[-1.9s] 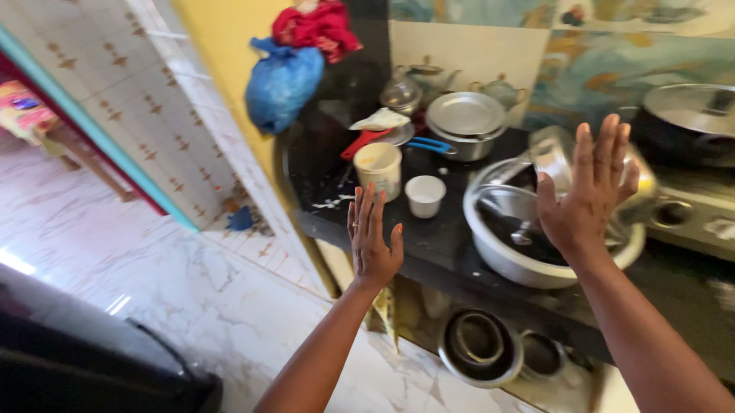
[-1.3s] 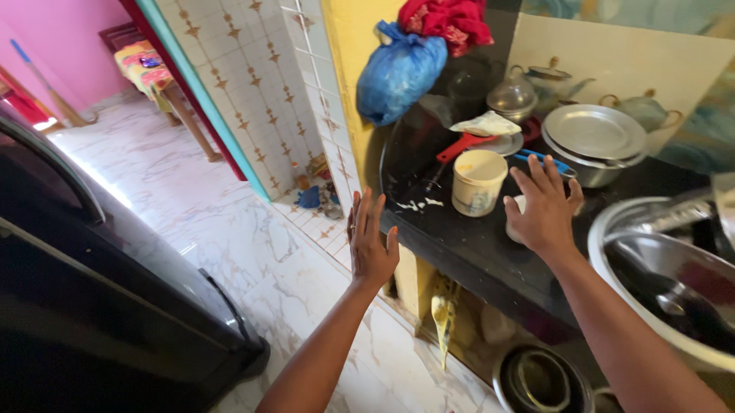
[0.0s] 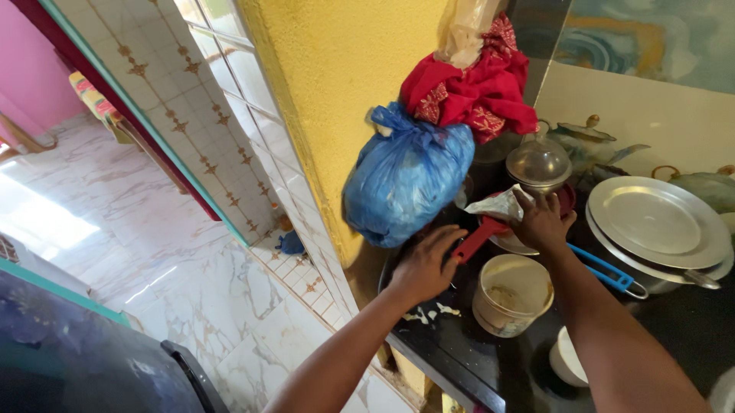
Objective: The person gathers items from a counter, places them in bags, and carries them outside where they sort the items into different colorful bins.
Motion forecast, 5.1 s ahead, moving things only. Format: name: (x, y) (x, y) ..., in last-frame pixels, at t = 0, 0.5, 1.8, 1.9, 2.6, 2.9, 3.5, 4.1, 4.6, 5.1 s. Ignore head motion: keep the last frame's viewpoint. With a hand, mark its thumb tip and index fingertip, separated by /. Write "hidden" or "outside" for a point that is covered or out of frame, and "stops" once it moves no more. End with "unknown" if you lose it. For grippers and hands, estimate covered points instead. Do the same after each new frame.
white printed wrapper: (496, 205) (504, 189) (561, 206) (554, 207) (489, 196) (446, 132) (423, 79) stops
large clear plastic bag: (467, 31) (467, 31) (467, 31) (467, 31) (467, 31) (467, 31) (467, 31) (473, 3) outside outside
small clear plastic bag: hidden hidden hidden hidden hidden hidden hidden hidden (535, 5) (574, 215)
left hand: (457, 260)/(463, 229) (455, 260)/(465, 232) (578, 252)/(529, 163) (569, 250)/(518, 164) (492, 213)/(492, 172) (450, 151)/(450, 113) (431, 94)/(423, 52) stops
right hand: (509, 225)/(518, 191) (527, 197)/(532, 186) (597, 226)/(584, 197) (586, 231)/(576, 200) (510, 221)/(494, 194) (524, 171)/(510, 156) (520, 41)/(521, 13) (484, 24)/outside outside outside

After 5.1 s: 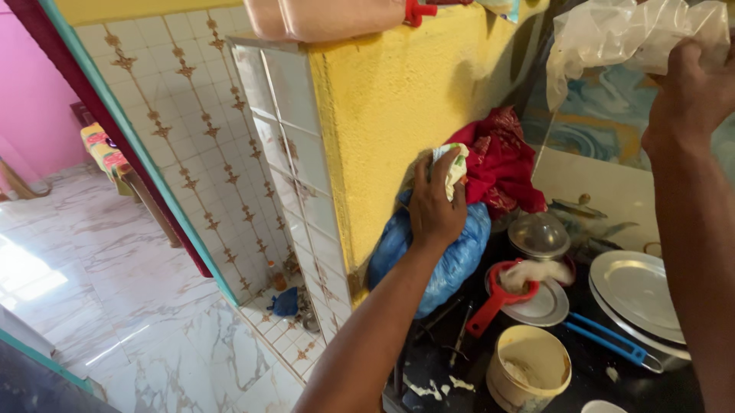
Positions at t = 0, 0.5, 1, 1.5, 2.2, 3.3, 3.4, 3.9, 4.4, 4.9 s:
white printed wrapper: (454, 165) (458, 166) (487, 165) (488, 160) (574, 173) (512, 243) (512, 249) (504, 274) stops
large clear plastic bag: (629, 37) (646, 117) (628, 190) (619, 215) (668, 203) (556, 240) (553, 245) (544, 270) stops
small clear plastic bag: (535, 273) (535, 273) (535, 273) (535, 273) (535, 273) (535, 273) (535, 273) (568, 273) (567, 277) (569, 264)
left hand: (459, 183)/(455, 148) (464, 183)/(462, 148) (492, 185)/(493, 161) (489, 190)/(494, 151) (596, 198)/(570, 153) (540, 246)/(511, 216) (541, 253)/(511, 226) (536, 275)/(505, 254) (527, 278)/(496, 258) (532, 276)/(502, 256)
right hand: (683, 59)/(709, 30) (686, 134)/(705, 124) (677, 187)/(689, 193) (665, 209)/(675, 215) (647, 207)/(661, 198) (592, 245)/(588, 244) (575, 265)/(579, 267) (551, 270)/(561, 282) (551, 275)/(552, 288) (554, 278)/(564, 296)

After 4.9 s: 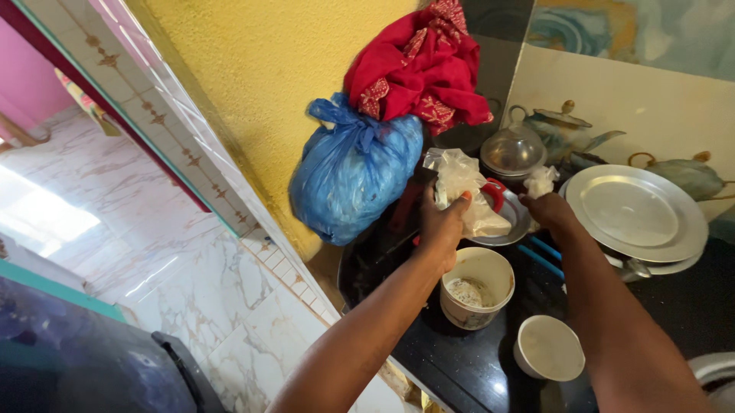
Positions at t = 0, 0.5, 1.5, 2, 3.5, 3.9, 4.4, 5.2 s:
white printed wrapper: (441, 195) hidden hidden (451, 216) outside outside hidden hidden
large clear plastic bag: (464, 188) (457, 183) (464, 171) (463, 192) (181, 410) outside hidden hidden
small clear plastic bag: (540, 181) (551, 135) (531, 206) (505, 234) outside outside outside hidden
left hand: (470, 195)/(445, 176) (459, 188)/(447, 174) (496, 200)/(480, 173) (485, 240)/(458, 197) outside/(187, 408) outside unknown
right hand: (521, 197)/(532, 214) (561, 157)/(560, 155) (495, 262)/(496, 240) (488, 303)/(477, 264) outside/(400, 351) outside outside outside

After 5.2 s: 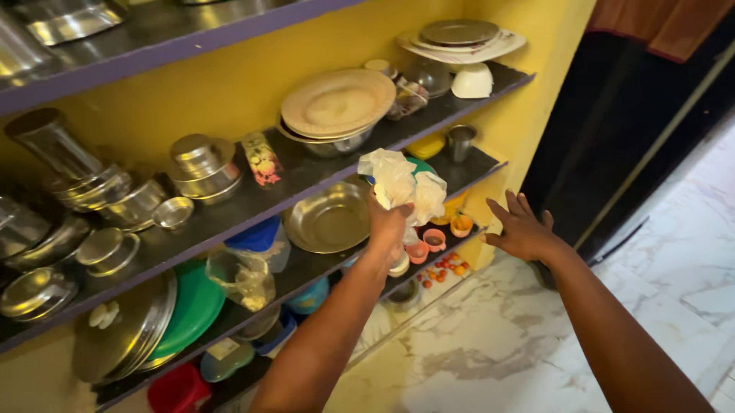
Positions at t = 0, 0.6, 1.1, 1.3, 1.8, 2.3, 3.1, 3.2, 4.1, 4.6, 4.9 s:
white printed wrapper: (382, 195) (318, 171) (302, 158) (299, 169) (265, 209) (246, 238) (209, 267) (208, 273) hidden hidden hidden
large clear plastic bag: (388, 174) (319, 143) (294, 131) (291, 145) (253, 185) (232, 216) (198, 243) (197, 247) (162, 305) (145, 326) (105, 348)
small clear plastic bag: (428, 196) (363, 162) (342, 142) (337, 152) (303, 186) (282, 210) (256, 241) (256, 246) (229, 343) (225, 348) (197, 349)
crumpled paper wrapper with string: (407, 98) (407, 98) (407, 98) (407, 98) (395, 105) (396, 112) (400, 124) (371, 146) (208, 303) (198, 326) (168, 330)
left hand: (412, 202)/(393, 179) (349, 174)/(322, 150) (335, 153)/(300, 132) (330, 163)/(295, 145) (300, 197)/(258, 189) (280, 225)/(239, 220) (246, 255)/(207, 247) (244, 261)/(209, 252) (187, 323)/(178, 299) (194, 333)/(158, 326) (160, 351)/(121, 345)
right hand: (484, 240)/(491, 199) (433, 187)/(436, 146) (416, 137)/(417, 93) (405, 130)/(407, 80) (385, 125)/(387, 95) (398, 124)/(404, 112) (411, 143)/(416, 131) (383, 165)/(385, 152) (229, 319)/(210, 293) (239, 331)/(212, 309) (256, 273)/(249, 268)

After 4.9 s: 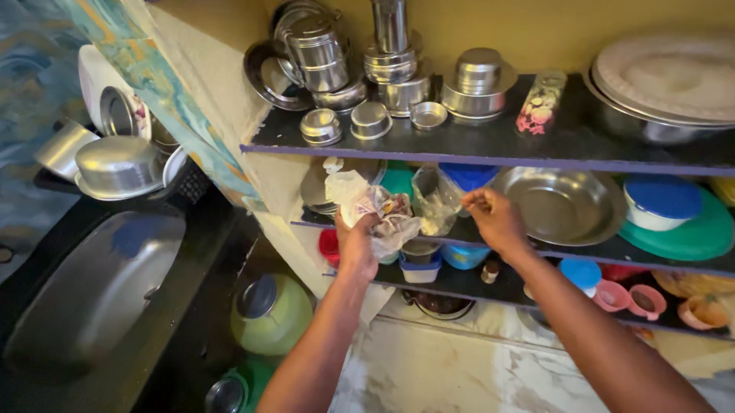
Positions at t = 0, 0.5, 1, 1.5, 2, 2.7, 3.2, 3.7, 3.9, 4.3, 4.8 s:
large clear plastic bag: (347, 192) (329, 185) (334, 190) (319, 199) (323, 204) (406, 194) (572, 193) outside outside outside outside
small clear plastic bag: (395, 235) (379, 221) (381, 221) (367, 230) (374, 238) (449, 247) (606, 263) outside outside outside outside
crumpled paper wrapper with string: (386, 208) (368, 194) (371, 193) (358, 202) (361, 209) (448, 218) (627, 231) outside outside outside outside
left hand: (375, 219)/(354, 195) (360, 207)/(335, 190) (363, 207)/(338, 194) (350, 215)/(320, 204) (356, 224)/(329, 209) (435, 226)/(411, 201) (599, 236)/(580, 201) outside outside outside outside
right hand: (468, 209)/(465, 200) (438, 244)/(430, 223) (436, 254)/(428, 241) (441, 243)/(438, 218) (450, 215)/(443, 210) (560, 253)/(568, 216) outside outside outside outside outside

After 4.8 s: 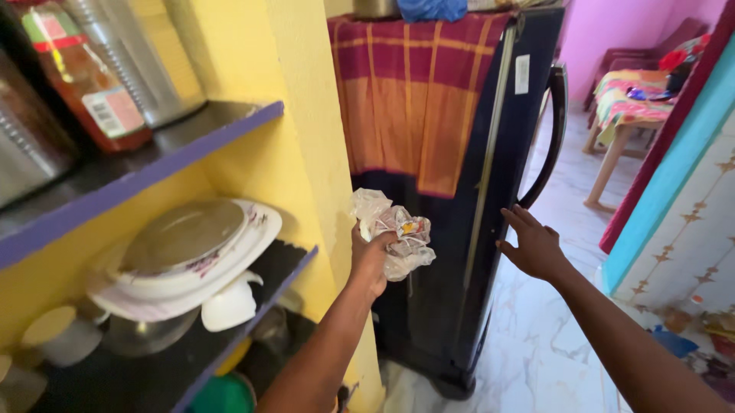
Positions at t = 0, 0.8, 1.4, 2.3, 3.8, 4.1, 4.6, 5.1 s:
white printed wrapper: (365, 228) (347, 76) (348, 13) (346, 22) (358, 35) (370, 43) (412, 55) (520, 50)
large clear plastic bag: (370, 208) (357, 49) outside outside (373, 5) (386, 10) (429, 26) (538, 25)
small clear plastic bag: (408, 260) (390, 114) (385, 55) (381, 64) (391, 79) (403, 87) (445, 100) (545, 99)
crumpled paper wrapper with string: (404, 229) (389, 82) (384, 25) (381, 35) (394, 47) (407, 54) (452, 67) (555, 66)
small crumpled blue plastic bag: (433, 9) (433, 9) outside outside outside (504, 7) (496, 38) (572, 52)
left hand: (394, 235)/(379, 211) (380, 86)/(350, 59) (380, 30)/outside (377, 44)/outside (386, 56)/(359, 14) (397, 61)/(373, 23) (438, 72)/(422, 39) (564, 69)/(534, 26)
right hand: (499, 245)/(505, 209) (463, 65)/(458, 21) (431, 14)/outside outside outside (508, 1)/(503, 9) (498, 29)/(494, 34) (573, 60)/(555, 56)

